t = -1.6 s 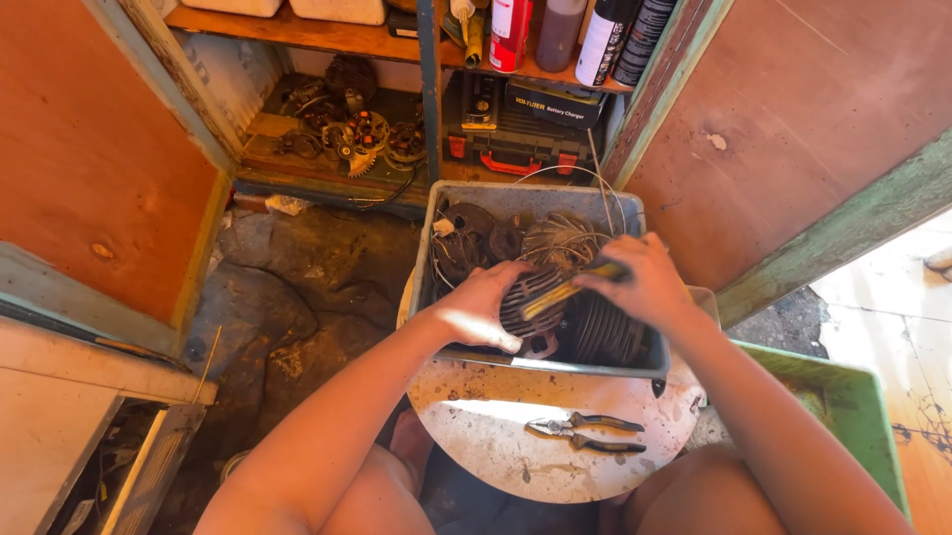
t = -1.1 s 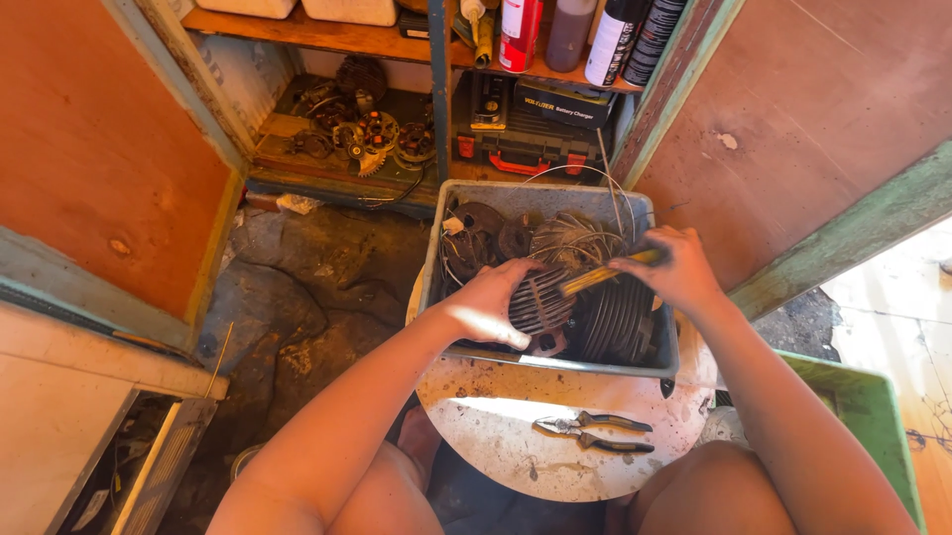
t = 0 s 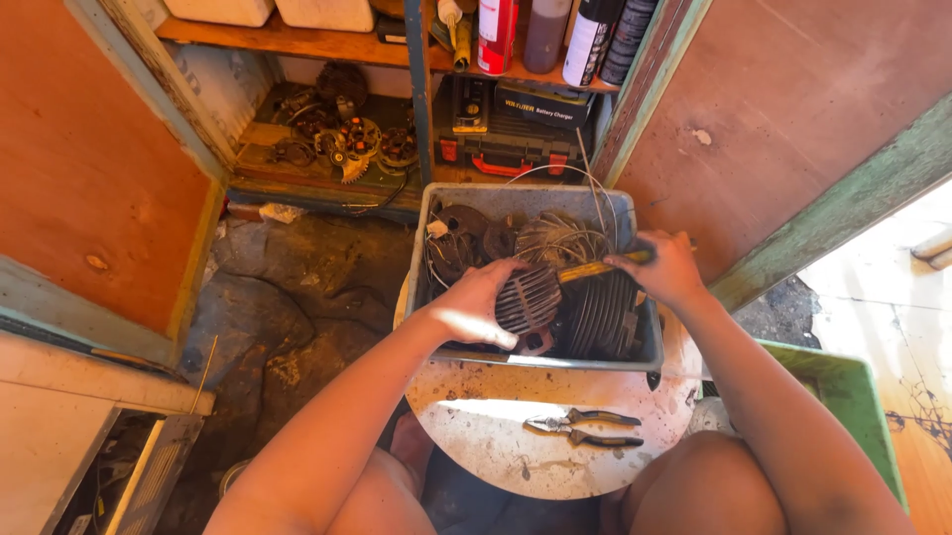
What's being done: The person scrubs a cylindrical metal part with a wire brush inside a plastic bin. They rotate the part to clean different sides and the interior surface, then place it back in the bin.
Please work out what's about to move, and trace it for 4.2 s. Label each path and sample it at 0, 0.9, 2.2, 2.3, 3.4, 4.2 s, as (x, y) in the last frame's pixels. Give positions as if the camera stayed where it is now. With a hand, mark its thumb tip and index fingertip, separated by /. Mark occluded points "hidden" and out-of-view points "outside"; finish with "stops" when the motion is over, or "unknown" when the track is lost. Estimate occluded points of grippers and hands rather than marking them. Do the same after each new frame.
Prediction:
rusty finned metal cylinder: (527, 300) (525, 302) (498, 257) (499, 259) (501, 286) (489, 305)
yellow-handled wire brush: (613, 263) (600, 258) (537, 259) (539, 262) (555, 272) (495, 256)
left hand: (512, 344)/(526, 267) (512, 343)/(527, 263) (515, 286)/(475, 222) (517, 289)/(477, 222) (498, 327)/(475, 264) (480, 341)/(474, 271)
right hand: (608, 259)/(629, 254) (602, 252)/(623, 249) (546, 293)/(545, 286) (559, 309)/(551, 295) (575, 285)/(578, 258) (490, 264)/(493, 276)

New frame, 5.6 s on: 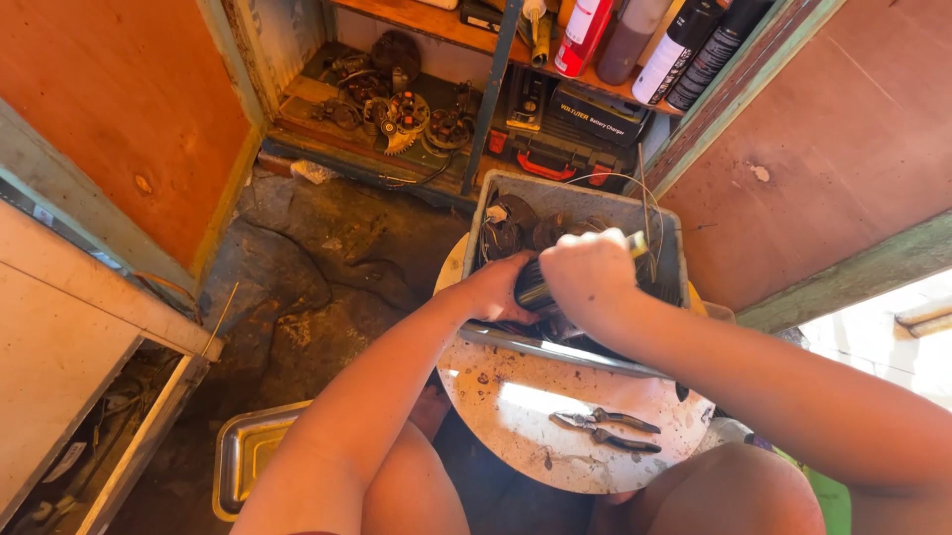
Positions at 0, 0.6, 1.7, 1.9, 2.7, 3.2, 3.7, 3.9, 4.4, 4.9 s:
rusty finned metal cylinder: (541, 291) (551, 291) (569, 287) (575, 290) (557, 260) (570, 252) (589, 257) (593, 258) (582, 252) (588, 252)
yellow-handled wire brush: (583, 270) (593, 274) (660, 282) (664, 282) (664, 282) (664, 282) (647, 281) (659, 281) (596, 286) (589, 302)
left hand: (536, 323)/(539, 262) (537, 323)/(540, 260) (557, 320)/(552, 253) (556, 324)/(549, 260) (520, 250)/(510, 220) (562, 292)/(565, 227) (613, 243)/(592, 218) (599, 217)/(594, 202) (585, 223)/(596, 209) (586, 222)/(592, 213)
right hand: (576, 273)/(574, 283) (599, 281)/(593, 283) (643, 305)/(644, 266) (593, 360)/(606, 326) (588, 309)/(604, 272) (631, 284)/(636, 260) (683, 282)/(673, 273) (698, 303)/(682, 271) (618, 319)/(609, 300) (599, 339)/(599, 304)

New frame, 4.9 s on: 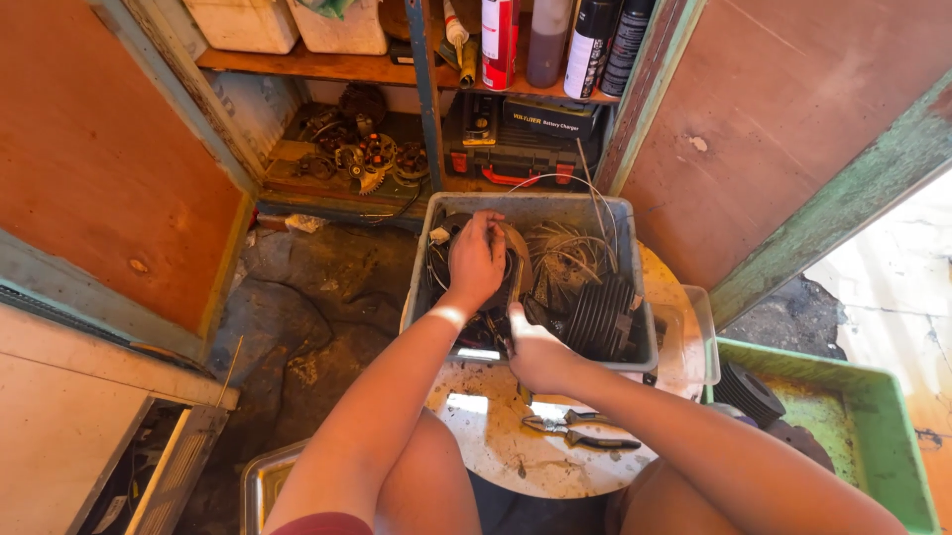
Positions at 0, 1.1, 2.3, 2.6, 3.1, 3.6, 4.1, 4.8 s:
rusty finned metal cylinder: (503, 260) (482, 267) (486, 264) stops
yellow-handled wire brush: (518, 308) (548, 311) (518, 272) (500, 297) (513, 271) (519, 269) (504, 289) (496, 290)
left hand: (494, 232)/(499, 223) (474, 298)/(457, 242) (487, 294)/(476, 244) stops
right hand: (507, 345)/(514, 310) (564, 337)/(561, 301) (508, 315)/(509, 263) (483, 324)/(471, 288) (492, 267)/(502, 285) (509, 261)/(502, 262) (477, 288)/(479, 293) (471, 291)/(477, 283)

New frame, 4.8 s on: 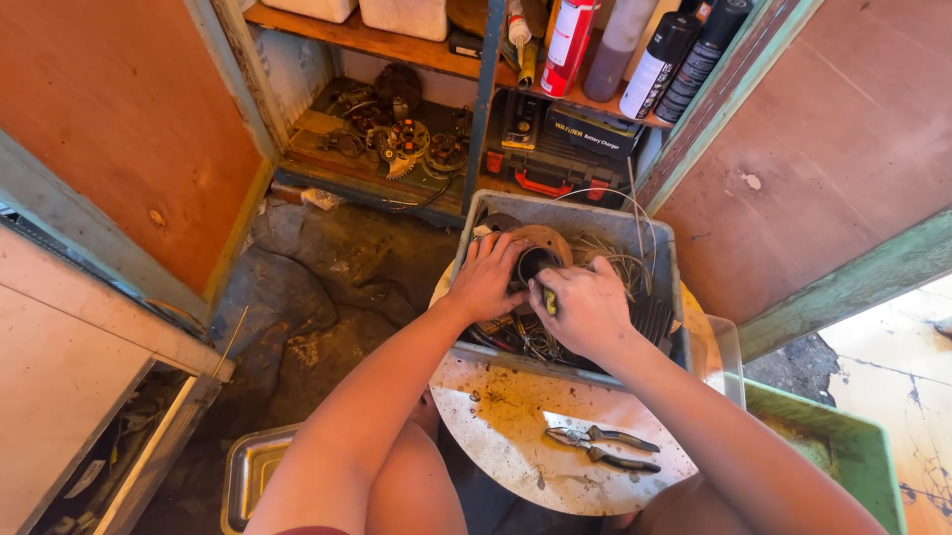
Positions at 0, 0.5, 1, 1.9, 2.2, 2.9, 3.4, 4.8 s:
rusty finned metal cylinder: (537, 262) (535, 262) (535, 263) (536, 262) (538, 265) (538, 265) (543, 265) (511, 269)
yellow-handled wire brush: (546, 294) (550, 287) (563, 294) (560, 284) (598, 273) (675, 271) (626, 301) (526, 296)
left hand: (532, 298)/(526, 246) (524, 296)/(522, 244) (532, 293)/(521, 243) (531, 293)/(521, 243) (534, 293)/(523, 243) (532, 295)/(524, 240) (552, 288)/(547, 241) (488, 298)/(473, 250)
right hand: (534, 292)/(539, 285) (542, 296)/(546, 282) (553, 299)/(555, 290) (549, 307)/(551, 285) (600, 255)/(592, 248) (674, 256)/(662, 250) (622, 312)/(618, 290) (522, 358)/(528, 331)

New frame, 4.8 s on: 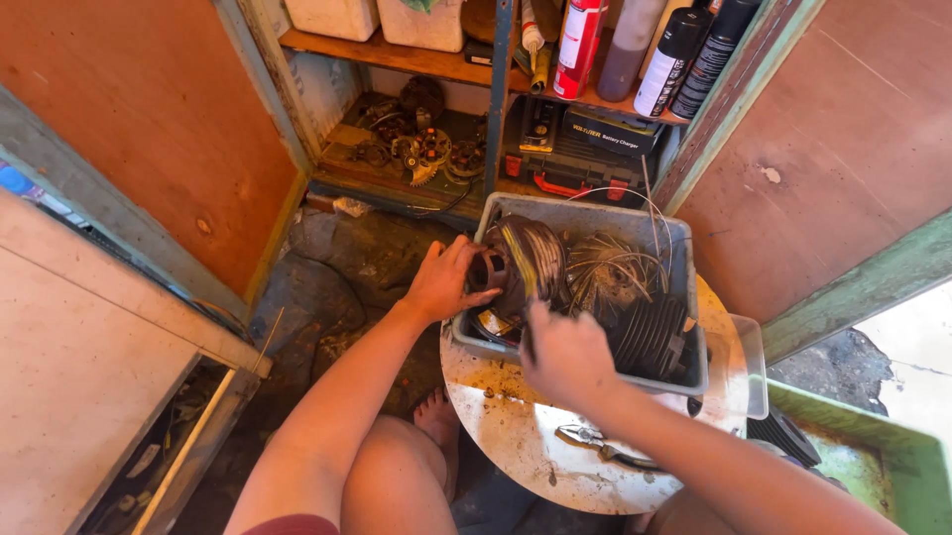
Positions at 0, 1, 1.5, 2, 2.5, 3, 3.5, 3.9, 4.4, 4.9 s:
yellow-handled wire brush: (528, 290) (567, 270) (563, 279) (561, 296) (561, 284) (549, 284) (556, 268) (554, 311) (542, 307) (528, 301)
right hand: (523, 349)/(531, 324) (570, 331)/(573, 302) (574, 348)/(568, 312) (572, 358)/(568, 313) (574, 349)/(571, 315) (548, 355)/(550, 305) (568, 323)/(568, 274) (565, 377)/(561, 334) (550, 390)/(540, 362) (530, 383)/(532, 351)

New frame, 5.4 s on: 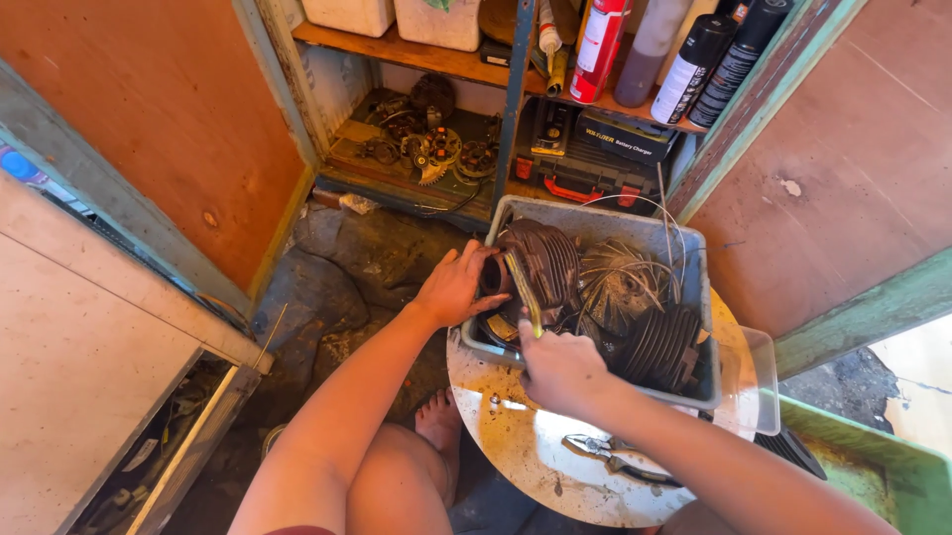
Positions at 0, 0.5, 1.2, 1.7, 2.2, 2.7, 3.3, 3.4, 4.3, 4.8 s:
rusty finned metal cylinder: (533, 269) (527, 270) (532, 269) (533, 268) (561, 276) (564, 272) (545, 262) stops
yellow-handled wire brush: (530, 300) (577, 295) (560, 324) (562, 302) (637, 319) (648, 323) (579, 311) (572, 313) (568, 318) (572, 300)
left hand: (504, 299)/(493, 248) (505, 298)/(494, 249) (506, 301)/(494, 251) (507, 299)/(495, 251) (555, 303)/(554, 264) (562, 287)/(559, 250) (519, 254)/(517, 238) (518, 255)/(518, 239) (517, 236)/(518, 229) (516, 236)/(521, 230)
right hand: (526, 376)/(523, 320) (576, 366)/(583, 314) (567, 410)/(559, 354) (574, 381)/(569, 328) (679, 320)/(680, 302) (670, 319)/(682, 310) (607, 327)/(601, 312) (600, 328)/(593, 314) (600, 348)/(591, 331) (623, 310)/(612, 305)

